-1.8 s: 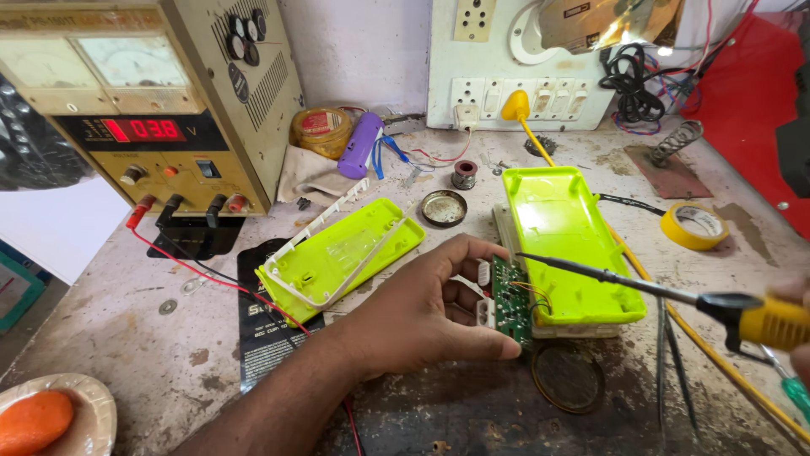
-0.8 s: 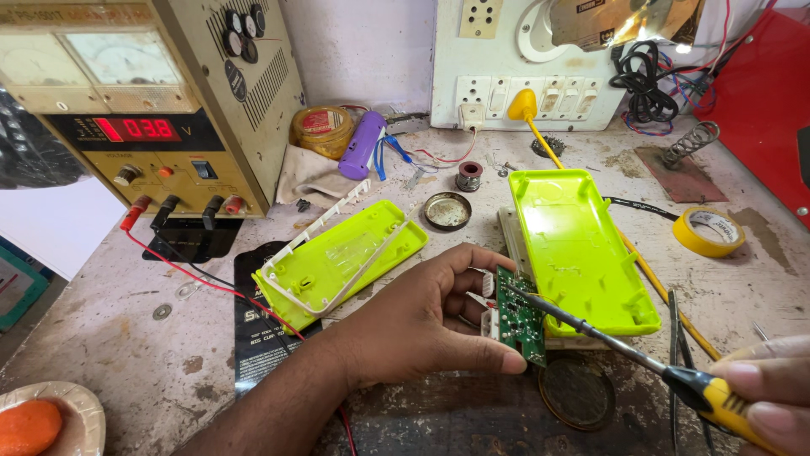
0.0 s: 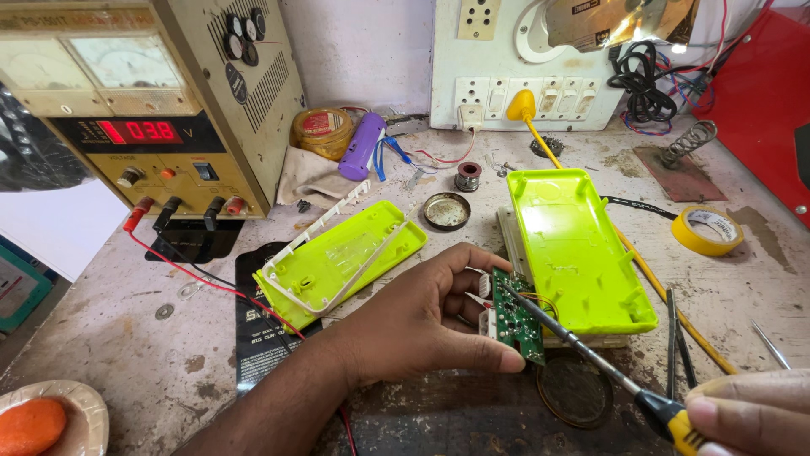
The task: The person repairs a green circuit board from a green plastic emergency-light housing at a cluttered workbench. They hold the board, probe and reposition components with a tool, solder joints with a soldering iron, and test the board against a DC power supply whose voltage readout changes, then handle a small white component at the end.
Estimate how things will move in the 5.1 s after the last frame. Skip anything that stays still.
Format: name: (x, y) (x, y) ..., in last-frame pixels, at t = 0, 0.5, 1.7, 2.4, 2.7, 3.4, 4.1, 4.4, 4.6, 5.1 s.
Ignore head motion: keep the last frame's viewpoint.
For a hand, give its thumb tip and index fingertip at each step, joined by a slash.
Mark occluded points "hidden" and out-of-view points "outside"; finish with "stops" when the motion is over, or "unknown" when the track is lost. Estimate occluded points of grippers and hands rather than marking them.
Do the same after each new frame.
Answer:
yellow soldering iron: (661, 413) (681, 386) (678, 378) (669, 380) (667, 382) (677, 381) (680, 363) (673, 369) (670, 372) (663, 377)
right hand: (700, 443)/(700, 408) (738, 406)/(726, 377) (749, 405)/(739, 372) (733, 408)/(736, 376) (740, 413)/(734, 379) (739, 406)/(731, 377) (751, 395)/(749, 360) (723, 412)/(745, 386) (717, 414)/(738, 388) (725, 410)/(731, 379)

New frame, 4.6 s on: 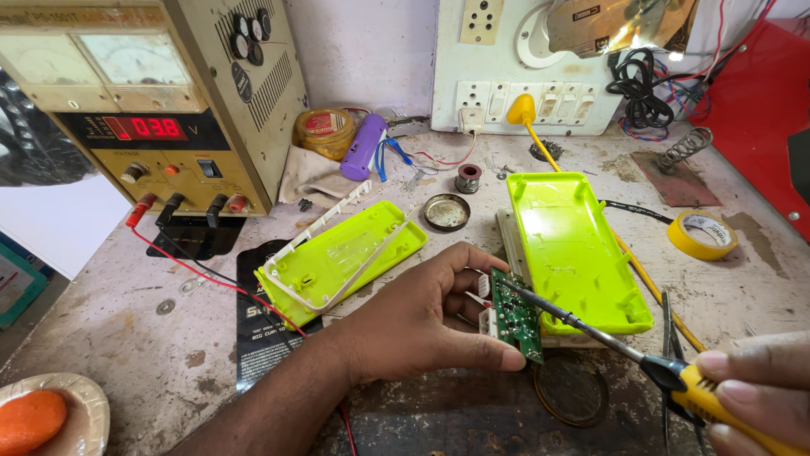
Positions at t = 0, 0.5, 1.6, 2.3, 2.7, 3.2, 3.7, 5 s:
yellow soldering iron: (666, 374) (658, 379) (663, 369) (671, 363) (666, 365) (676, 358) (677, 365) (668, 377)
right hand: (711, 416)/(732, 390) (720, 413)/(726, 382) (700, 407)/(723, 375) (713, 413)/(736, 376) (708, 403)/(733, 373) (718, 405)/(742, 367) (720, 406)/(737, 376) (727, 414)/(726, 384)

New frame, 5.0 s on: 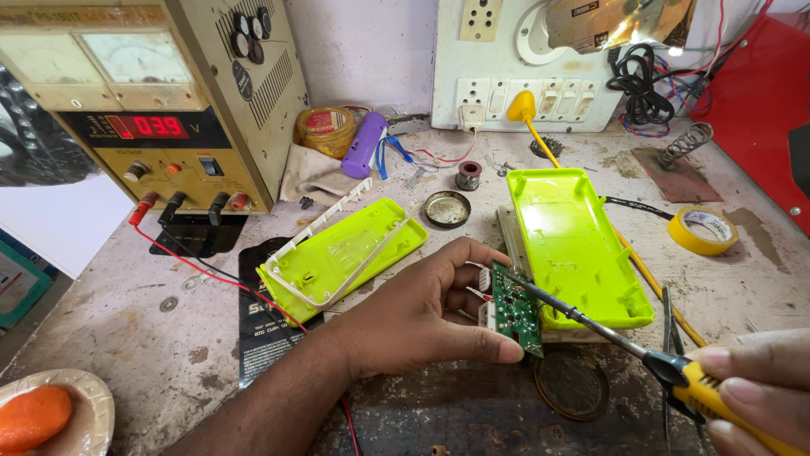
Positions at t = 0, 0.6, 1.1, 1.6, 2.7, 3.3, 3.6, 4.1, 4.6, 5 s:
yellow soldering iron: (668, 371) (691, 374) (677, 372) (672, 377) (678, 374) (677, 376) (680, 376) (674, 374) stops
right hand: (728, 408)/(727, 377) (748, 404)/(736, 372) (727, 418)/(740, 388) (747, 401)/(732, 369) (745, 400)/(729, 371) (742, 402)/(728, 373) (741, 400)/(727, 372) (740, 395)/(727, 366) (744, 404)/(730, 368) (745, 403)/(732, 372)

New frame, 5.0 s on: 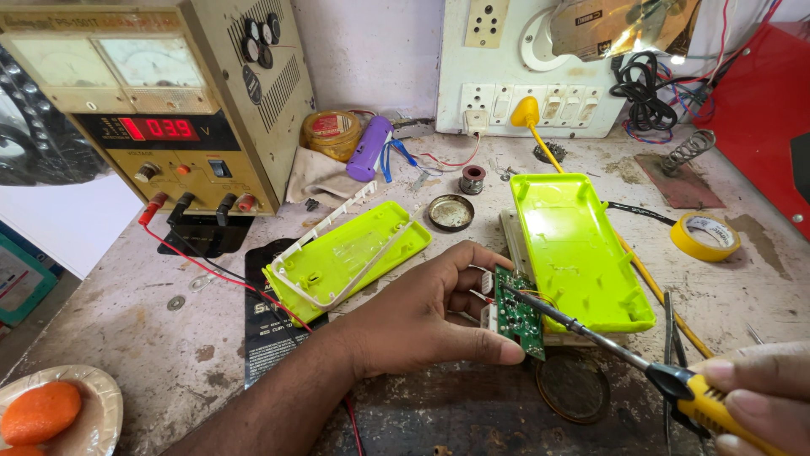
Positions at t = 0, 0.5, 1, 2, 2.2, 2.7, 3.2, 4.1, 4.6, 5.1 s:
yellow soldering iron: (672, 383) (679, 384) (687, 374) (709, 366) (704, 375) (690, 390) (688, 401) (680, 408) (683, 398) (678, 403)
left hand: (510, 358)/(515, 277) (510, 359)/(515, 276) (511, 361)/(516, 276) (517, 366)/(519, 265) (518, 368)/(518, 267) (527, 367)/(509, 267) (526, 368)/(509, 267) (527, 371)/(508, 268) (519, 368)/(514, 269) (516, 370)/(516, 270)
right hand: (748, 411)/(735, 380) (750, 411)/(736, 380) (749, 400)/(742, 366) (747, 400)/(746, 361) (756, 404)/(745, 366) (752, 420)/(729, 387) (753, 425)/(734, 396) (748, 428)/(728, 398) (750, 421)/(722, 393) (745, 419)/(721, 393)

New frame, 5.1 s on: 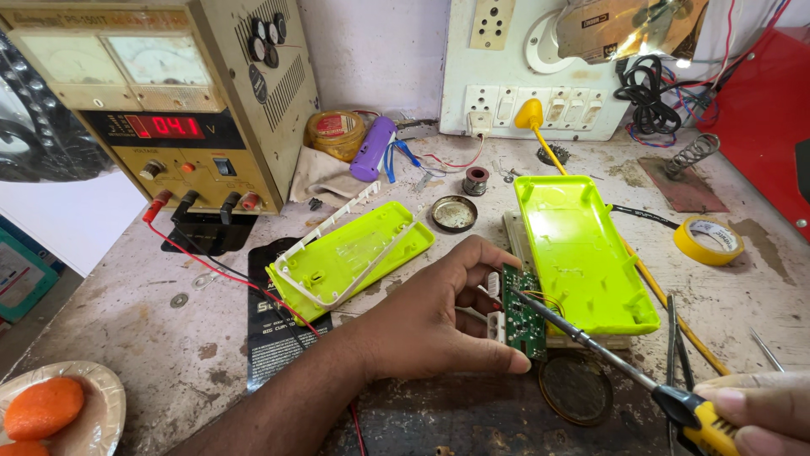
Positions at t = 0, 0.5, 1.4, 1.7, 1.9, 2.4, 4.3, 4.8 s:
yellow soldering iron: (680, 407) (680, 401) (686, 392) (715, 377) (733, 375) (752, 374) (739, 281) (735, 271)
left hand: (519, 372)/(519, 271) (518, 366)/(522, 271) (515, 367)/(523, 272) (530, 371)/(513, 262) (532, 368)/(510, 259) (533, 366)/(516, 261) outside (483, 192)/(498, 177)
right hand: (748, 424)/(723, 397) (749, 419)/(723, 393) (748, 399)/(728, 376) (766, 392)/(744, 372) (774, 388)/(752, 371) (777, 380)/(755, 367) outside outside

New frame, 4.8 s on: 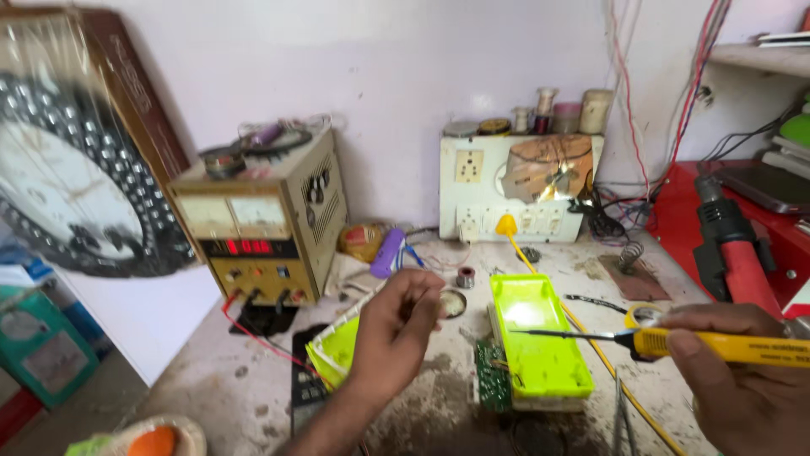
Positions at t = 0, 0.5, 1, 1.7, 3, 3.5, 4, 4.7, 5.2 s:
yellow soldering iron: (630, 341) (643, 320) (705, 364) (699, 408) (656, 434) outside (684, 452) (684, 451) outside
left hand: (447, 291)/(457, 281) (492, 431)/(464, 308) (484, 418)/(495, 342) (488, 420)/(495, 346) (483, 415)/(496, 350) (485, 420)/(498, 347) stops
right hand: (683, 332)/(682, 320) (707, 308)/(679, 303) (717, 380)/(715, 365) (708, 425)/(710, 398) (682, 420)/(679, 391) outside/(723, 439) outside/(717, 439) outside/(714, 438) outside/(709, 440)

